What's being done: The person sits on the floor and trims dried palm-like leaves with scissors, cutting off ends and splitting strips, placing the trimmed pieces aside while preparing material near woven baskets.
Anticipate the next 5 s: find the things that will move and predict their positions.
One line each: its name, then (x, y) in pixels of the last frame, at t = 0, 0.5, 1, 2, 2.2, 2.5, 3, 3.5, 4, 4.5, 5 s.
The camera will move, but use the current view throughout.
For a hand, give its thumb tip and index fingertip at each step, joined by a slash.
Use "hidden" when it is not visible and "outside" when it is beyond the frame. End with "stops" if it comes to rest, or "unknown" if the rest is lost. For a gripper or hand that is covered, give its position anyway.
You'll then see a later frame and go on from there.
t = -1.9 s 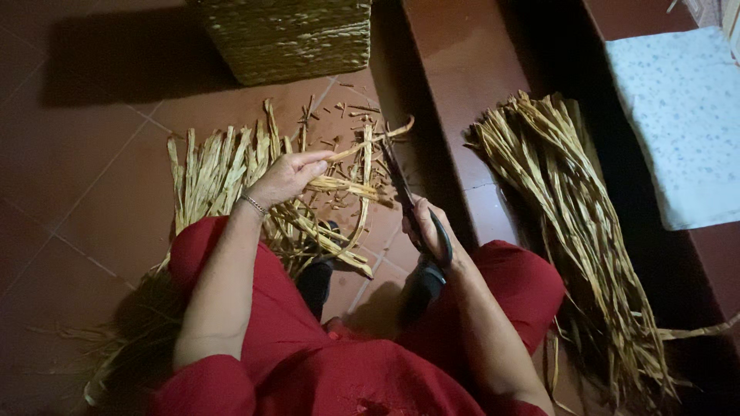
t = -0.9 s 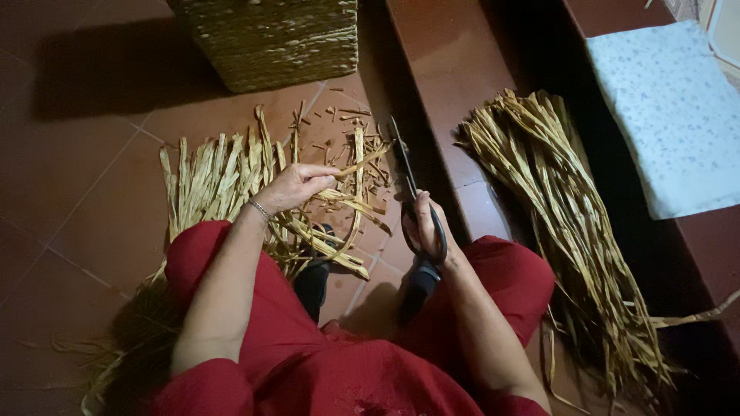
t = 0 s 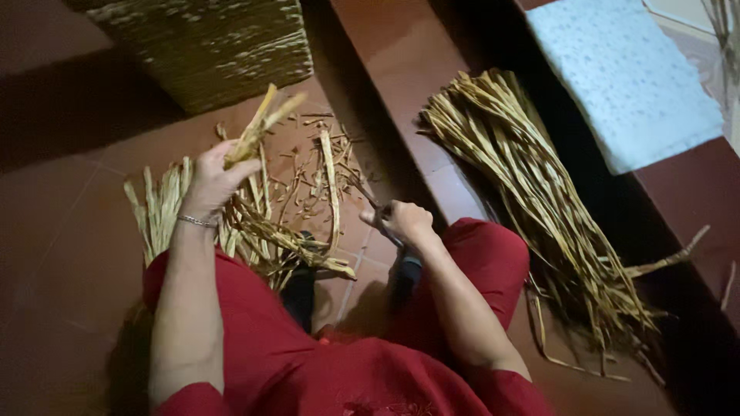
large black scissors: (379, 215) (388, 233) (379, 233) (396, 232) (409, 215) (408, 189) (406, 170) (386, 184) (374, 187) (350, 212) (352, 204)
bunch of dried leaf strips: (237, 173) (359, 133) (507, 84) (542, 182) (542, 182) (542, 182) hidden hidden hidden hidden hidden
single long dried leaf strip: (333, 196) (333, 196) (333, 196) (333, 196) (333, 196) (332, 204) (333, 197) (360, 214) (357, 204) (326, 215) (307, 224)
right hand: (359, 219)/(390, 217) (396, 229)/(399, 232) (370, 240)/(389, 235) (391, 227)/(409, 228) (399, 215)/(420, 217) (396, 194)/(413, 189) (389, 186)/(399, 190) (364, 191)/(376, 180) (357, 213)/(362, 191) (344, 236)/(347, 216) (352, 221)/(356, 198)

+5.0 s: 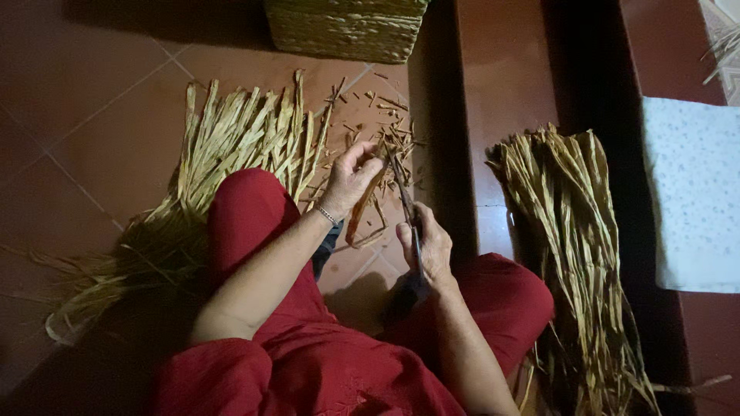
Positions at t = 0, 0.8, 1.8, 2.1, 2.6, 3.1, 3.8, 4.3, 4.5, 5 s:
large black scissors: (408, 208) (408, 211) (467, 203) (414, 223) (390, 233) (414, 203) (386, 226) (420, 206) (423, 206) (448, 210)
single long dried leaf strip: (361, 208) (369, 211) (332, 194) (331, 190) (321, 218) (323, 236) (342, 179) (342, 178) (345, 177) (393, 213)
left hand: (380, 162)/(383, 153) (388, 168)/(384, 182) (307, 126)/(316, 129) (267, 116)/(287, 119) (260, 123)/(279, 125) (337, 149)/(335, 153) (356, 135)/(366, 137) (369, 170)/(375, 180) (371, 174)/(376, 183) (392, 220)/(397, 217)
right hand: (402, 224)/(415, 204) (401, 224)/(409, 215) (440, 209)/(444, 214) (405, 211)/(404, 226) (371, 216)/(377, 225) (382, 214)/(396, 202) (376, 240)/(384, 227) (431, 210)/(406, 208) (429, 212)/(412, 216) (413, 212)/(426, 214)

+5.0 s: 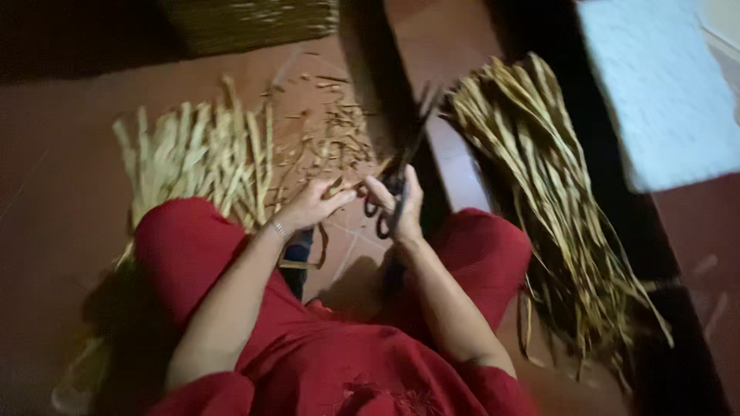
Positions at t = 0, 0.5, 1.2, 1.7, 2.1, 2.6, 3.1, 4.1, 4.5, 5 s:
large black scissors: (402, 168) (621, 248) outside outside (656, 335) (535, 168) (452, 124) (432, 119) stops
single long dried leaf strip: (353, 186) (393, 178) (535, 197) (529, 202) hidden hidden hidden hidden hidden hidden
small cluster of pale dried leaves: hidden hidden hidden hidden hidden hidden (251, 168) (233, 178) (268, 188) (276, 156)
left hand: (351, 194)/(356, 189) (226, 112)/(254, 117) (481, 45)/(464, 55) (419, 111)/(418, 103) (272, 122)/(273, 117) (184, 209)/(135, 202) (276, 216)/(236, 190) (252, 198)/(195, 174) (272, 204)/(266, 198) (248, 193)/(232, 170)
right hand: (369, 180)/(382, 177) (576, 228)/(597, 219) outside (642, 385)/(658, 402) (635, 321)/(640, 321) (517, 155)/(524, 156) (453, 123)/(437, 131) (426, 121)/(414, 127) (418, 119)/(408, 133) (417, 118)/(407, 126)

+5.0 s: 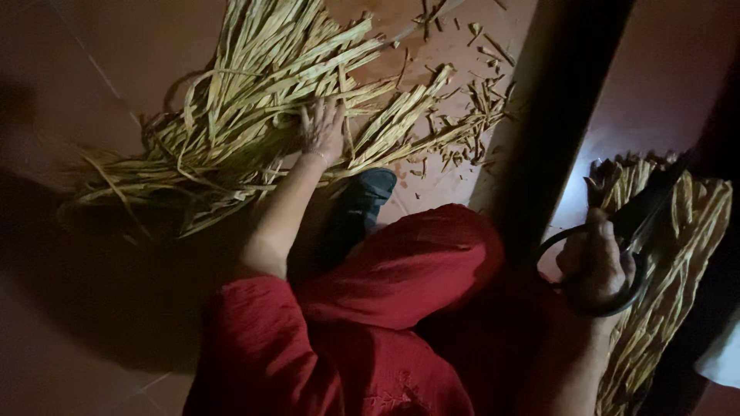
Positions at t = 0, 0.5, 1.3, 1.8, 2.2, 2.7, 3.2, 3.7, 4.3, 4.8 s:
large black scissors: (619, 233) (632, 250) (637, 224) (667, 254) (673, 268) (668, 248) (632, 231) (580, 229) (578, 229) (598, 243)
handful of dried leaf strips: (318, 110) (335, 114) (438, 138) (559, 215) (569, 219) (579, 217) (564, 194) (549, 165) (542, 166) (542, 165)
left hand: (347, 129)/(346, 94) (350, 115)/(337, 101) (467, 140)/(462, 139) (564, 230)/(566, 231) (586, 228)/(596, 227) (589, 227)/(602, 228) (593, 200)/(596, 204) (565, 170)/(549, 184) (558, 171)/(543, 183) (561, 171)/(555, 168)
right hand: (610, 226)/(584, 216) (618, 244)/(598, 227) (590, 226)/(596, 214) (623, 235)/(651, 221) (606, 246)/(650, 239) (590, 236)/(636, 225) (571, 224)/(604, 218) (585, 245)/(555, 210) (584, 250)/(555, 209) (598, 269)/(560, 225)

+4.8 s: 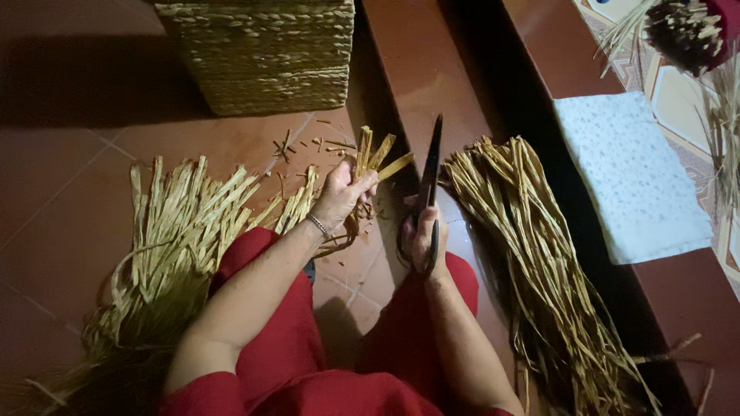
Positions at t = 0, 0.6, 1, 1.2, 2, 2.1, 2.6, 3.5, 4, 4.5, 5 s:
large black scissors: (427, 199) (403, 202) (410, 200) (420, 197) (396, 203) (396, 204) (426, 193) (443, 188) (478, 194) (417, 216) (399, 257)
handful of dried leaf strips: (363, 176) (358, 176) (362, 182) (362, 178) (366, 183) (367, 183) (368, 188) (387, 203) (376, 205) (321, 183) (304, 188)
left hand: (374, 172)/(373, 173) (374, 173)/(373, 172) (379, 179)/(377, 175) (372, 168)/(374, 170) (375, 171)/(372, 170) (377, 173)/(373, 172) (375, 173)/(377, 177) (392, 207)/(404, 182) (368, 194)/(389, 221) (286, 120)/(298, 129) (252, 108)/(268, 110)
right hand: (431, 211)/(406, 205) (408, 208)/(391, 199) (413, 206)/(396, 215) (425, 211)/(401, 203) (396, 210)/(391, 196) (394, 210)/(393, 198) (417, 196)/(406, 193) (406, 200)/(422, 185) (439, 196)/(461, 180) (394, 240)/(402, 218) (393, 283)/(391, 264)

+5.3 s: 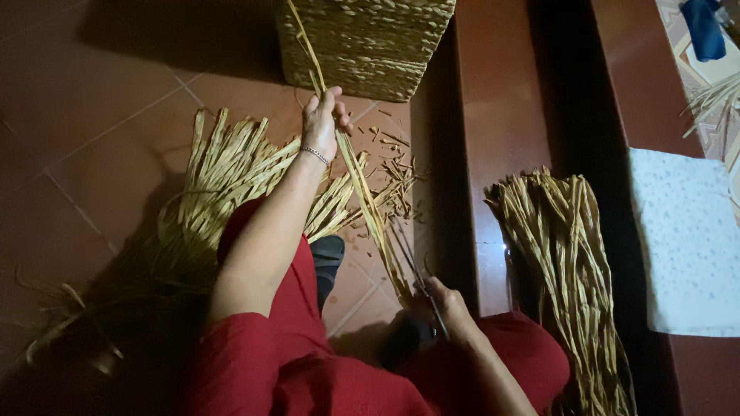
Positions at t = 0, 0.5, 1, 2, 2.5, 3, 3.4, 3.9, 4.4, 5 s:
large black scissors: (419, 280) (431, 267) (467, 247) (473, 252) (478, 250) (479, 247) (475, 241) (465, 235) (431, 230) (418, 233)
handful of dried leaf strips: (355, 179) (364, 162) (409, 184) (418, 201) (419, 213) (417, 208) (406, 202) (389, 173) (377, 155) (370, 174)
left hand: (329, 83)/(342, 86) (383, 123)/(395, 129) (415, 179)/(421, 196) (426, 201)/(430, 217) (426, 213)/(430, 227) (420, 208)/(427, 224) (419, 208)/(422, 221) (399, 169)/(410, 171) (385, 149)/(396, 150) (376, 155)/(390, 166)
right hand: (423, 283)/(413, 286) (426, 279)/(432, 260) (469, 251)/(443, 249) (486, 252)/(453, 241) (491, 258)/(458, 246) (494, 256)/(461, 233) (498, 244)/(458, 234) (488, 231)/(449, 224) (458, 232)/(405, 231) (452, 237)/(397, 219)

